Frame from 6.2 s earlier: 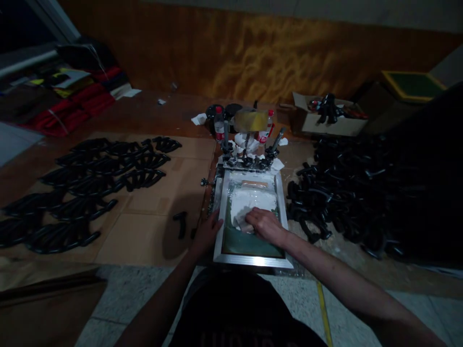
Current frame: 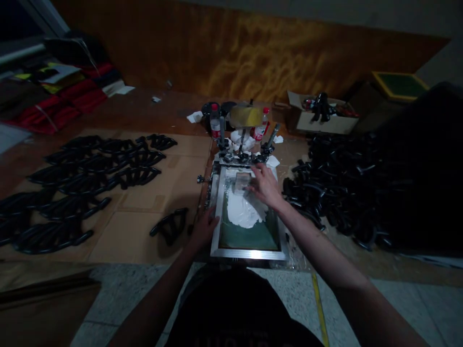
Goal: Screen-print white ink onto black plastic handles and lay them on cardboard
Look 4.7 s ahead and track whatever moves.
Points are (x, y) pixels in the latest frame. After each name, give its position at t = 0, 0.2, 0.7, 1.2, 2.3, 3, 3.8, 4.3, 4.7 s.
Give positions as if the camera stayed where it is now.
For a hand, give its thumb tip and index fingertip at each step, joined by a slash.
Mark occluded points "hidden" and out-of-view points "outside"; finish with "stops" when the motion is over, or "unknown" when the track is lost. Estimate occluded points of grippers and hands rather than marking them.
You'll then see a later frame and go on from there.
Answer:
aluminium screen-printing frame: (248, 211) (249, 211) (249, 212) (262, 202) (267, 170) (253, 211) (250, 211) (255, 211) (287, 168)
small ink-covered squeegee: (243, 183) (242, 197) (242, 218) (250, 167) (250, 167) (250, 167) (240, 209) (248, 178) (252, 149)
black plastic handle: hidden hidden hidden hidden (295, 200) hidden hidden hidden (243, 209)
left hand: (219, 217)/(217, 206) (219, 216)/(218, 207) (219, 216)/(217, 208) (205, 187)/(216, 190) unknown
right hand: (253, 186)/(253, 172) (247, 201)/(243, 199) (249, 221)/(242, 218) (282, 165)/(279, 163) (295, 202)/(290, 198) (284, 185)/(280, 183) (248, 217)/(242, 215) (259, 172)/(259, 161) (255, 208)/(256, 206)

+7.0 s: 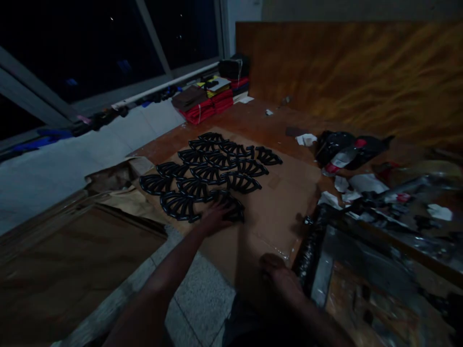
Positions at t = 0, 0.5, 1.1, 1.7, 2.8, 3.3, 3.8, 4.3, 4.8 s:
aluminium screen-printing frame: (427, 236) (427, 236) (427, 236) (427, 236) (351, 297) (359, 304) (408, 308) outside outside
black plastic handle: (233, 206) hidden hidden hidden (248, 213) stops
black plastic handle: (226, 202) hidden hidden hidden (244, 211) stops
black plastic handle: (219, 200) hidden hidden hidden (238, 210) stops
black plastic handle: (211, 199) hidden hidden hidden (232, 211) stops
black plastic handle: hidden hidden outside outside hidden hidden hidden (353, 323) (268, 261)
right hand: (267, 276)/(258, 265) (279, 277)/(272, 268) outside outside/(436, 329) outside/(386, 329) outside/(377, 334) unknown

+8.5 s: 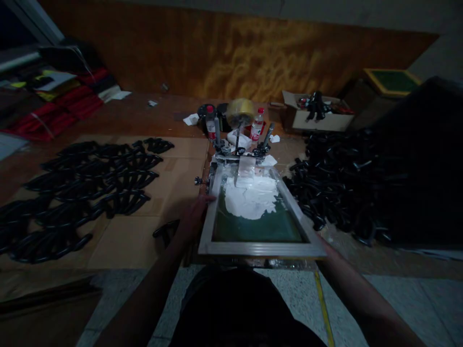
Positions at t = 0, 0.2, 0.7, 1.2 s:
small ink-covered squeegee: (246, 173) (246, 173) (240, 215) (239, 183)
left hand: (205, 197)/(213, 198) (214, 214)/(213, 205) (217, 215)/(215, 207) (213, 211)/(213, 204)
right hand: (272, 195)/(270, 200) (270, 181)/(271, 172) (249, 218)/(243, 219) (246, 190)/(242, 175)

